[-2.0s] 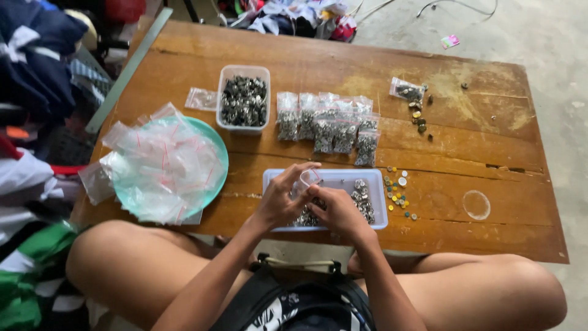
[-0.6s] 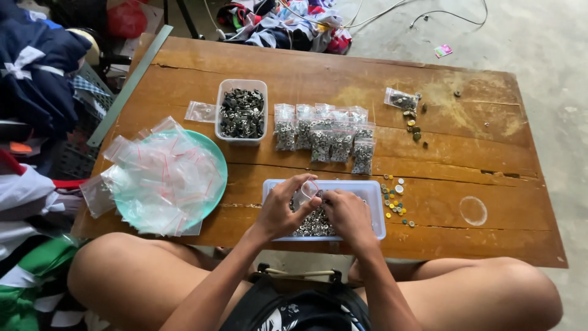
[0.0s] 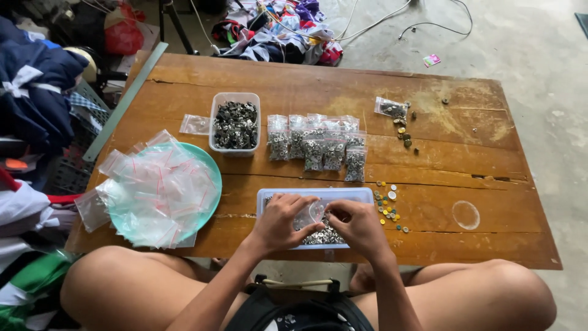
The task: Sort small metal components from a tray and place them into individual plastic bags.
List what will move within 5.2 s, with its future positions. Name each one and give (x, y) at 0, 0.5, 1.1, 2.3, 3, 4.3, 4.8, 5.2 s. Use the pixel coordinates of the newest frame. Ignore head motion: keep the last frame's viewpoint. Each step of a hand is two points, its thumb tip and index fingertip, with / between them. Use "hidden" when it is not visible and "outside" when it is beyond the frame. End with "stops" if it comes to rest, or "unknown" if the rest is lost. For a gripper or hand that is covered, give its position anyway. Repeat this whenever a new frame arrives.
small clear zip bag: (309, 215) (310, 221) (298, 205) (303, 204) (312, 214) stops
left hand: (324, 227)/(320, 200) (323, 231)/(322, 206) (310, 214)/(309, 199) (315, 210)/(314, 196) (323, 228)/(316, 205) stops
right hand: (326, 217)/(324, 209) (326, 216)/(322, 207) (336, 204)/(323, 199) (323, 221)/(318, 217) (332, 204)/(325, 201) (322, 210)/(315, 201) (326, 209)/(313, 204) (326, 213)/(311, 208)

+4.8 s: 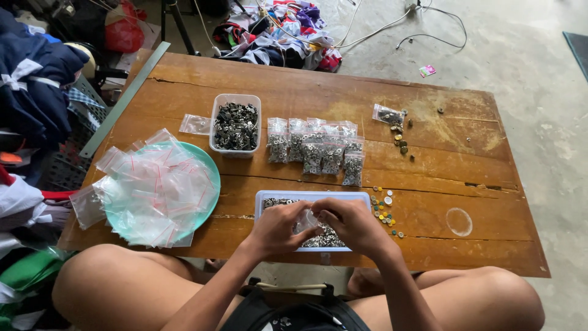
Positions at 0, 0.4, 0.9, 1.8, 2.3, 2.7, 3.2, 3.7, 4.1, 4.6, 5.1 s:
small clear zip bag: (306, 222) (305, 222) (308, 216) (295, 209) (289, 205) (302, 211) (308, 218) (308, 220) (307, 221) (307, 214) (302, 213)
left hand: (322, 231)/(316, 211) (320, 232)/(316, 208) (321, 228)/(314, 209) (313, 211)/(306, 203) (304, 206)/(299, 202) (317, 216)/(309, 204) (317, 227)/(312, 211) (320, 231)/(315, 214) (320, 230)/(315, 213) (317, 222)/(314, 211) (317, 222)/(309, 208)
right hand: (323, 214)/(310, 208) (322, 218)/(308, 212) (323, 204)/(317, 195) (316, 228)/(313, 228) (316, 231)/(312, 231) (318, 231)/(312, 232) (324, 215)/(321, 205) (325, 217)/(315, 209) (325, 215)/(314, 208) (325, 211)/(316, 203) (314, 229)/(310, 221)

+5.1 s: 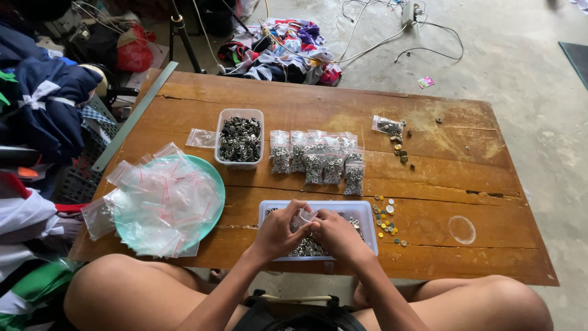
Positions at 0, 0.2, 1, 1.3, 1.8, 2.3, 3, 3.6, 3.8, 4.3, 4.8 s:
small clear zip bag: (303, 218) (303, 218) (305, 222) (307, 222) (309, 226) (308, 229) (303, 220) (293, 215) (293, 214) (295, 217) (290, 216)
left hand: (318, 226)/(310, 213) (316, 226)/(310, 213) (318, 229)/(312, 218) (319, 230)/(313, 218) (322, 240)/(316, 222) (323, 239)/(317, 222) (319, 229)/(311, 216) (309, 217)/(301, 209) (309, 219)/(302, 209) (312, 220)/(302, 210) (304, 220)/(298, 215)
right hand: (316, 235)/(312, 227) (317, 233)/(314, 229) (319, 234)/(320, 233) (321, 230)/(318, 232) (327, 213)/(319, 209) (323, 225)/(314, 214) (332, 236)/(329, 235) (322, 227)/(320, 225) (317, 237)/(313, 231) (321, 238)/(319, 233) (321, 236)/(323, 237)

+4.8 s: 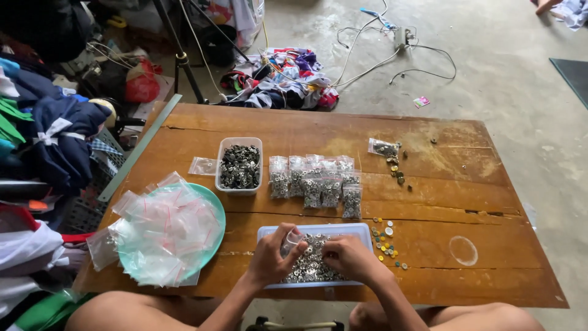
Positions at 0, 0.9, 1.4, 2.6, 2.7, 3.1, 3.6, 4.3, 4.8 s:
small clear zip bag: (292, 241) (299, 246) (302, 249) (306, 255) (307, 254) (299, 246) (299, 244) (303, 248) (305, 253)
left hand: (306, 245)/(299, 239) (312, 254)/(304, 243) (316, 260)/(307, 244) (320, 264)/(310, 247) (319, 262)/(310, 247) (314, 258)/(300, 239) (313, 257)/(301, 236) (316, 257)/(307, 243) (319, 268)/(308, 247)
right hand: (325, 260)/(326, 261) (310, 261)/(308, 253) (319, 253)/(318, 249) (315, 255)/(314, 251) (317, 254)/(315, 247) (327, 257)/(332, 262) (328, 265)/(326, 260) (325, 253)/(326, 251) (313, 253)/(314, 243)

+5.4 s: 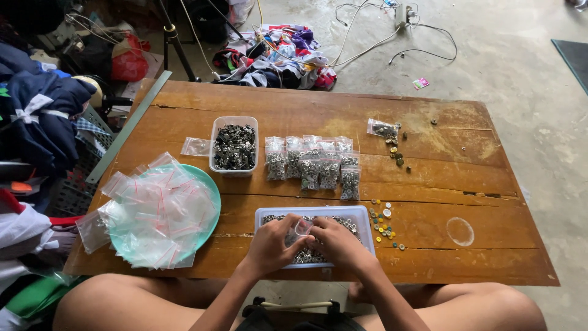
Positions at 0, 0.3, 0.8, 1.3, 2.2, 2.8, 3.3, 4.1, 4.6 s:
right hand: (305, 241)/(308, 236) (316, 238)/(320, 240) (315, 234)/(316, 232) (312, 238)/(301, 228) (314, 236)/(310, 234) (317, 234)/(311, 227) (313, 239)/(306, 234) (319, 234)/(310, 227) (311, 228)/(311, 225)

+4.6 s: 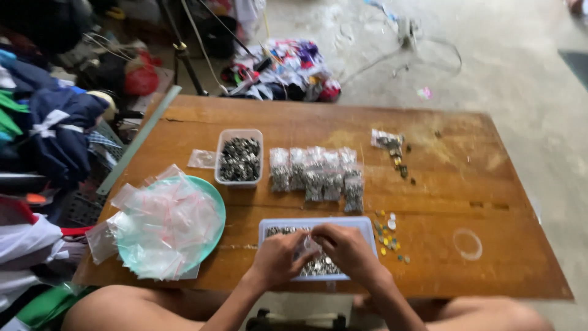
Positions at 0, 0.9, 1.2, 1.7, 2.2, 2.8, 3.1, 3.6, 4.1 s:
small clear zip bag: (308, 246) (296, 243) (300, 244) (301, 243) (302, 246) (305, 249) (300, 246) (308, 244) (307, 247)
left hand: (319, 253)/(310, 240) (306, 250)/(298, 238) (312, 251)/(304, 239) (309, 246)/(304, 240) (309, 253)/(306, 247) (318, 258)/(308, 246) (318, 257)/(306, 242) (307, 259)/(313, 235) (307, 256)/(311, 249)
right hand: (313, 239)/(314, 237) (315, 244)/(320, 247) (308, 254)/(310, 252) (314, 253)/(317, 250) (325, 245)/(328, 244) (310, 250)/(309, 248) (305, 261)/(306, 248) (316, 246)/(314, 242) (315, 252)/(314, 244)

